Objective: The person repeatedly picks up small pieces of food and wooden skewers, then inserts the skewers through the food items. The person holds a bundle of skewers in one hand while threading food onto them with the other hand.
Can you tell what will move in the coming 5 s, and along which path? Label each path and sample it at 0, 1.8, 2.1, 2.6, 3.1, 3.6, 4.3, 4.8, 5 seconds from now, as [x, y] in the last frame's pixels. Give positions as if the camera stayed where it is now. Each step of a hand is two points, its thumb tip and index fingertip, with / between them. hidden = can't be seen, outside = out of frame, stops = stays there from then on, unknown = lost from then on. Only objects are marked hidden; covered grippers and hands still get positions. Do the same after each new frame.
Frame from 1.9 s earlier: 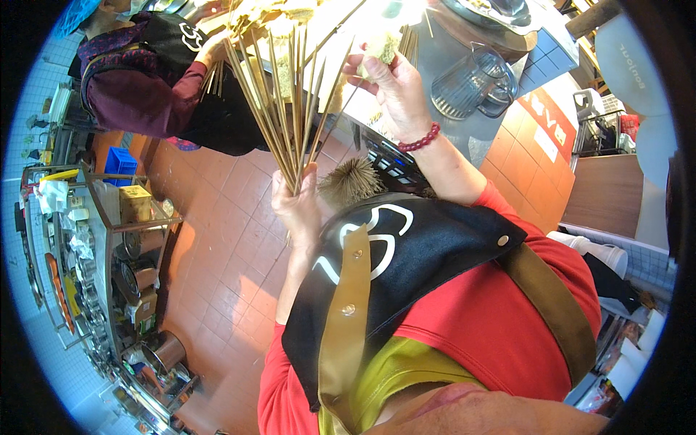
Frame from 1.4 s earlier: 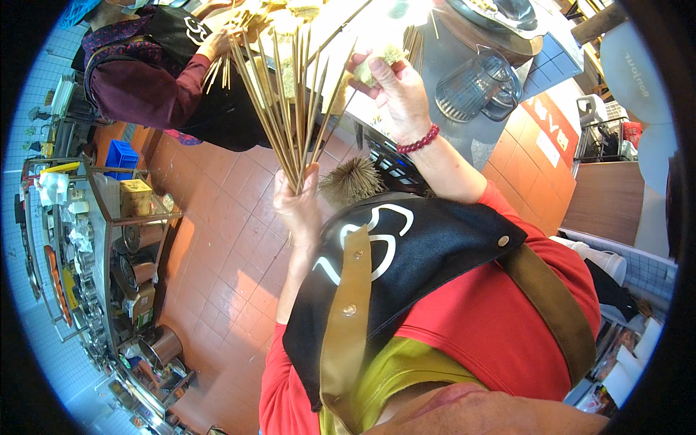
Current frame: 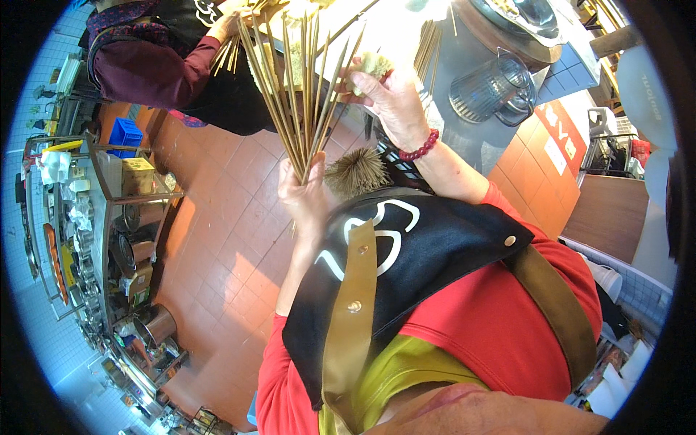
bundle of wooden skewers: [299, 111] [370, 109] [341, 103] [305, 147] [304, 151] [297, 148] [274, 170] [265, 177] [274, 167]
pale spongy food piece: [370, 72] [402, 83] [384, 81] [354, 112] [350, 115] [342, 112] [319, 120] [316, 127] [332, 121]
bunch of skewers loaded with food: hidden hidden [354, 26] [354, 26] [354, 26] [360, 31] outside outside outside
left hand: [319, 158]/[313, 156] [370, 160]/[368, 159] [355, 157]/[354, 157] [340, 180]/[339, 180] [339, 177]/[336, 182] [333, 176]/[331, 177] [323, 188]/[320, 190] [323, 191]/[320, 187] [331, 183]/[328, 181]
right hand: [358, 76]/[346, 70] [386, 115]/[377, 111] [388, 105]/[378, 98] outside [342, 18]/[338, 17] [350, 68]/[338, 64] [326, 14]/[322, 11] outside unknown

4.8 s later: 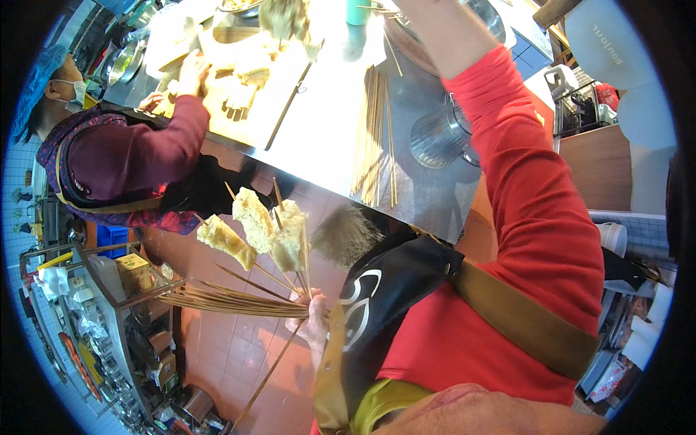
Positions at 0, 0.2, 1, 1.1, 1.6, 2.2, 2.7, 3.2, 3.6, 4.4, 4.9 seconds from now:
bundle of wooden skewers: [259, 298] [263, 287] [275, 266] [275, 264] [279, 262] [289, 263] [293, 258] [260, 241] [265, 237] [283, 230] [288, 229]
pale spongy food piece: [288, 236] [302, 225] [313, 211] [312, 210] [313, 212] [323, 211] [319, 210] [284, 199] [294, 199] [316, 196] [322, 195]
bunch of skewers loaded with food: [299, 16] [342, 12] [421, 16] [420, 18] [431, 13] [431, 13] [431, 13] [431, 13] [431, 13] hidden hidden
pale spongy food piece: hidden hidden hidden hidden hidden hidden [256, 100] [295, 106] [336, 132] [357, 133] [358, 138]
left hand: [314, 295]/[310, 292] [319, 287]/[316, 285] [327, 274]/[324, 270] [325, 274]/[322, 270] [326, 276]/[324, 273] [330, 281]/[325, 280] [327, 280]/[324, 281] [301, 270]/[303, 269] [304, 273]/[304, 274] [313, 277]/[310, 272] [316, 275]/[313, 275]
right hand: outside outside [414, 8]/[410, 7] [408, 7]/[403, 8] outside [251, 95]/[249, 92] [264, 98]/[265, 92] [293, 97]/[277, 86] [339, 128]/[311, 123] [365, 125]/[342, 132] [354, 141]/[341, 144]

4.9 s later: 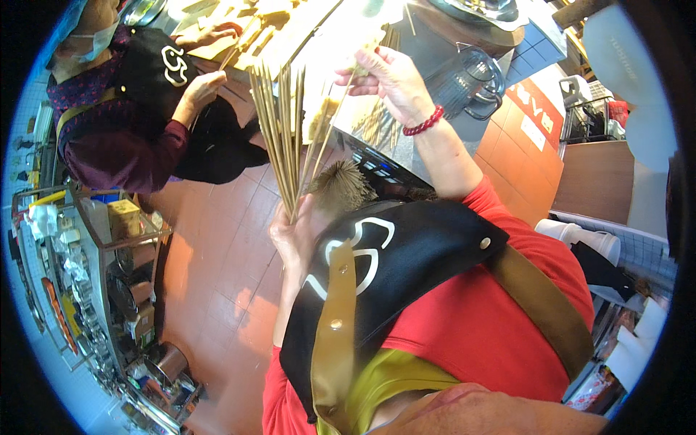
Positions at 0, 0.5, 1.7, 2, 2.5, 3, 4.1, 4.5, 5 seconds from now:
pale spongy food piece: [324, 117] [319, 119] [309, 114] [306, 113] [306, 113] [304, 114] [303, 110] hidden hidden
pale spongy food piece: [367, 52] [362, 71] [347, 81] [344, 84] [339, 86] [332, 95] [320, 106] [310, 100] [310, 123]
left hand: [306, 199]/[303, 199] [308, 199]/[305, 199] [306, 194]/[303, 198] [303, 194]/[302, 195] [304, 193]/[300, 196] [305, 193]/[301, 195] [304, 189]/[300, 190] [307, 187]/[302, 174] [316, 194]/[312, 185]
right hand: [362, 51]/[350, 59] [357, 74]/[342, 84] [355, 61]/[339, 63] [359, 64]/[342, 68] [349, 64]/[332, 68] [336, 79]/[322, 88] [310, 115]/[305, 121] [301, 118]/[301, 129] [294, 19]/[297, 17]

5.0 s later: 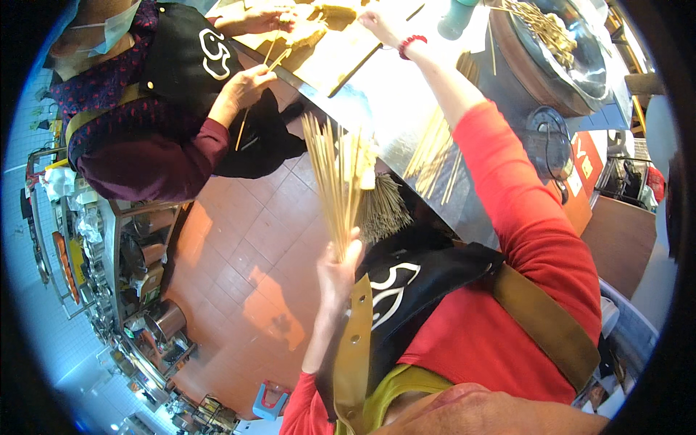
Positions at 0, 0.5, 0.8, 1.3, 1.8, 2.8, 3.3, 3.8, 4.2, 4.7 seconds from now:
bundle of wooden skewers: [338, 190] [324, 212] [318, 197] [321, 195] [361, 199] [390, 196] [398, 198] [400, 200] [390, 197] [373, 182]
pale spongy food piece: [362, 161] [350, 175] [348, 166] [360, 160] [412, 181] hidden hidden hidden hidden hidden
pale spongy food piece: hidden [355, 2] [394, 25] [453, 114] [494, 170] [489, 210] [481, 215] [476, 228] [457, 220] [439, 196]
left hand: [355, 244]/[352, 231] [347, 252]/[350, 250] [344, 247]/[348, 243] [341, 257]/[344, 250] [363, 268]/[364, 260] [382, 259]/[381, 258] [388, 261]/[387, 257] [389, 262]/[390, 258] [385, 259]/[385, 258] [373, 248]/[374, 238]
right hand: [360, 20]/[364, 17] [350, 10]/[352, 4] [394, 23]/[385, 14] [464, 105]/[453, 89] [513, 172]/[497, 141] [490, 227]/[481, 179] [508, 205]/[487, 187] [498, 223]/[473, 209] [464, 219]/[450, 202] [425, 210]/[414, 191]

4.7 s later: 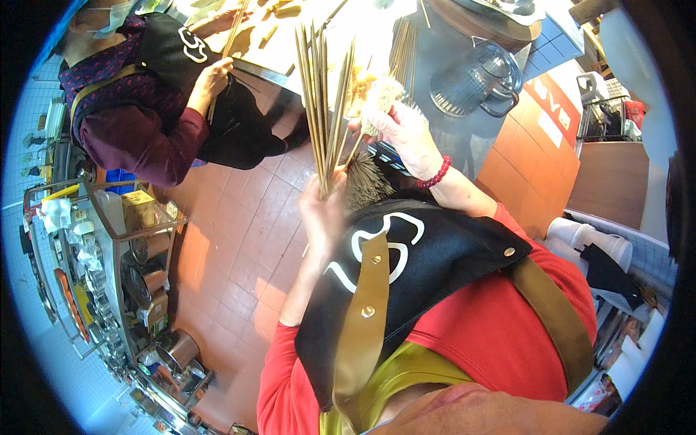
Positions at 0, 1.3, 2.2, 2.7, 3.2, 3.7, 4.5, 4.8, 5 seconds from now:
bundle of wooden skewers: [326, 117] [307, 159] [293, 128] [312, 129] [317, 128] [315, 126] [309, 130] [302, 133] [296, 133]
pale spongy food piece: [378, 102] [332, 127] [322, 106] [346, 112] [350, 113] [347, 111] [338, 103] [328, 101] [320, 100]
pale spongy food piece: hidden [313, 16] [361, 37] [390, 50] [390, 65] [374, 88] [358, 119] [336, 117] [328, 119]
left hand: [340, 178]/[339, 170] [333, 194]/[332, 191] [314, 185]/[316, 182] [329, 190]/[330, 187] [333, 191]/[335, 190] [332, 189]/[332, 188] [329, 190]/[328, 183] [324, 189]/[323, 181] [320, 187]/[319, 179]
right hand: [368, 113]/[357, 107] [311, 11]/[310, 11] [370, 33]/[351, 30] [395, 50]/[375, 38] [388, 73]/[368, 60] [395, 63]/[367, 65] [360, 95]/[348, 91] [343, 101]/[330, 99] [333, 100]/[322, 99]

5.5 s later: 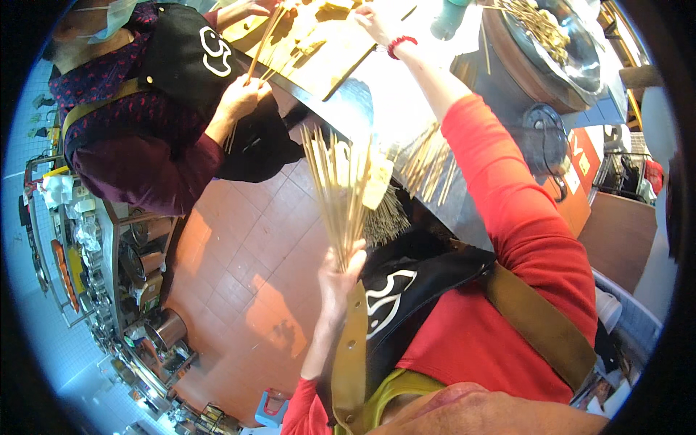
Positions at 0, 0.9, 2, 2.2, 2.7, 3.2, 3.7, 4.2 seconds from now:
bundle of wooden skewers: [340, 201] [347, 214] [312, 198] [312, 204] [328, 201] [340, 190] [367, 170] [373, 172]
pale spongy food piece: [377, 182] [384, 190] [362, 177] [361, 185] hidden hidden hidden hidden
pale spongy food piece: hidden [336, 20] [386, 135] [385, 148] [392, 166] [431, 166] [460, 159] [445, 166]
left hand: [360, 254]/[355, 241] [362, 255]/[368, 256] [337, 257]/[342, 253] [337, 259]/[341, 259] [344, 263]/[345, 254] [350, 250]/[357, 246] [374, 236]/[374, 232] [377, 240]/[376, 241]
right hand: [354, 20]/[361, 15] [343, 13]/[350, 6] [405, 130]/[382, 123] [400, 151]/[373, 138] [405, 164]/[382, 150] [425, 185]/[408, 160] [463, 159]/[442, 137] [451, 168]/[435, 158]

